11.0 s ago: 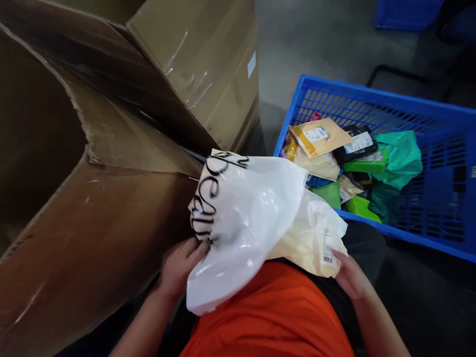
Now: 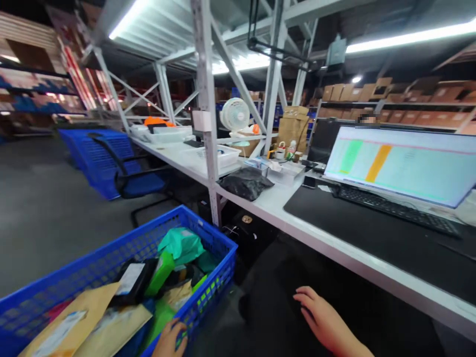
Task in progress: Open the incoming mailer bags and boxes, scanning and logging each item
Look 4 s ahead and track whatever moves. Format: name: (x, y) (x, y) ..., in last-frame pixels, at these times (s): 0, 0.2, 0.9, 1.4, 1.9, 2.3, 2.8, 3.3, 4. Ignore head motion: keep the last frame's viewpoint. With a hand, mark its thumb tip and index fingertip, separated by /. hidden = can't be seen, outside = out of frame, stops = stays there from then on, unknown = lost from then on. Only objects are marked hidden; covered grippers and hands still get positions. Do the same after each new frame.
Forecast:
right hand: (304, 309)/(291, 299) (360, 284)/(345, 275) outside/(473, 271) outside outside outside outside outside outside

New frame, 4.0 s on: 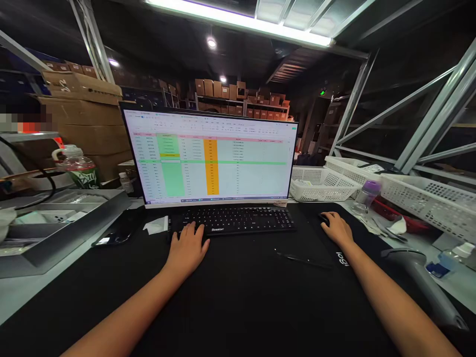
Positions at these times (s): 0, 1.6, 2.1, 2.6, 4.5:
left hand: (204, 238)/(201, 226) (207, 242)/(202, 227) (207, 242)/(202, 227) (207, 242)/(202, 227) (214, 237)/(210, 225)

